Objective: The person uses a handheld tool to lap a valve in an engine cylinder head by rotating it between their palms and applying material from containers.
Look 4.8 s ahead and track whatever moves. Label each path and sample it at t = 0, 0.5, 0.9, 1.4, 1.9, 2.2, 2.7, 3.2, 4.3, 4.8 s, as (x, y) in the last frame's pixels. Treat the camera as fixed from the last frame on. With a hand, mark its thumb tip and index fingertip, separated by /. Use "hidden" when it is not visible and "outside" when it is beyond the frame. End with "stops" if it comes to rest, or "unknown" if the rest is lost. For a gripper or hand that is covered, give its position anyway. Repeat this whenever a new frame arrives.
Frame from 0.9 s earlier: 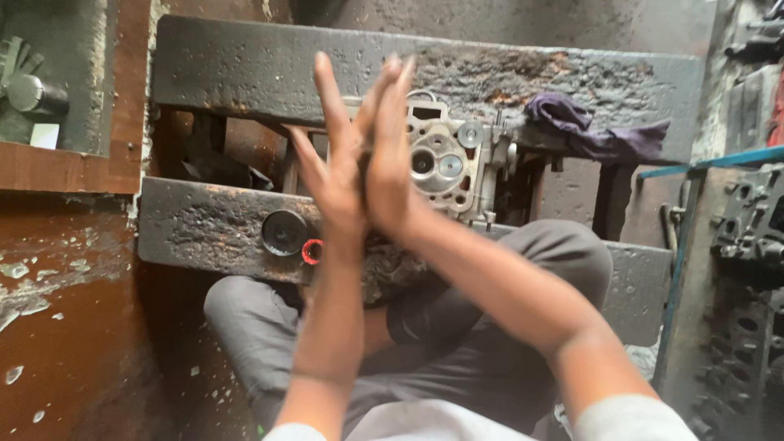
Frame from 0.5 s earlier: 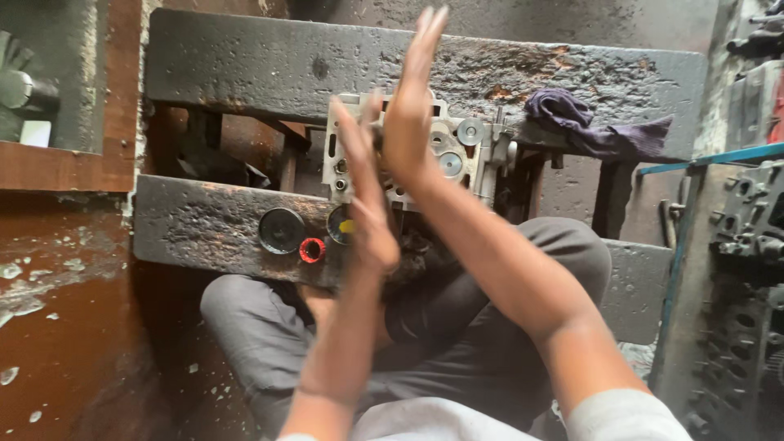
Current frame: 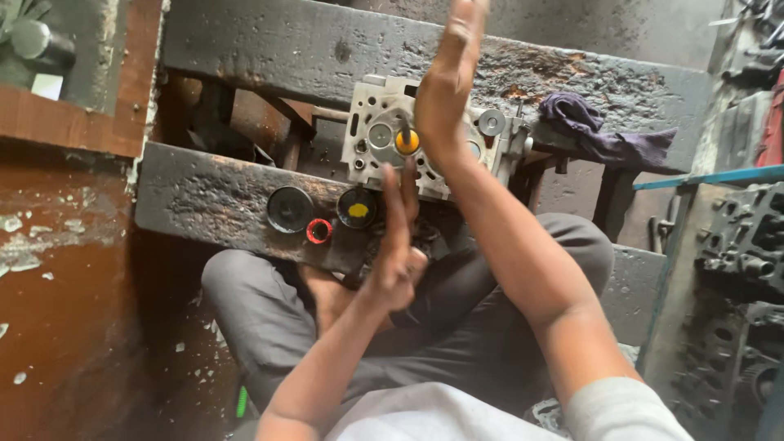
lapping stick with orange suction cup: (405, 132) (378, 149) (406, 146) (399, 146) (423, 127) (412, 126) (408, 133) (387, 148) (458, 91) (726, 92)
steel engine valve: hidden hidden hidden hidden (381, 159) hidden hidden hidden (384, 147) (740, 61)
left hand: (414, 257)/(383, 175) (310, 267)/(307, 251) (342, 269)/(344, 257) (351, 267)/(354, 257) (357, 271)/(359, 260) (360, 272)/(363, 264) (361, 270)/(363, 261) (362, 272)/(362, 262) (363, 270)/(363, 260) (528, 242)/(536, 220)
right hand: (455, 19)/outside (366, 137)/(356, 132) (400, 142)/(391, 136) (386, 123)/(379, 127) (409, 134)/(407, 121) (413, 148)/(397, 138) (391, 141)/(403, 111) (366, 125)/(360, 128) (419, 100)/(425, 94) outside/(749, 77)

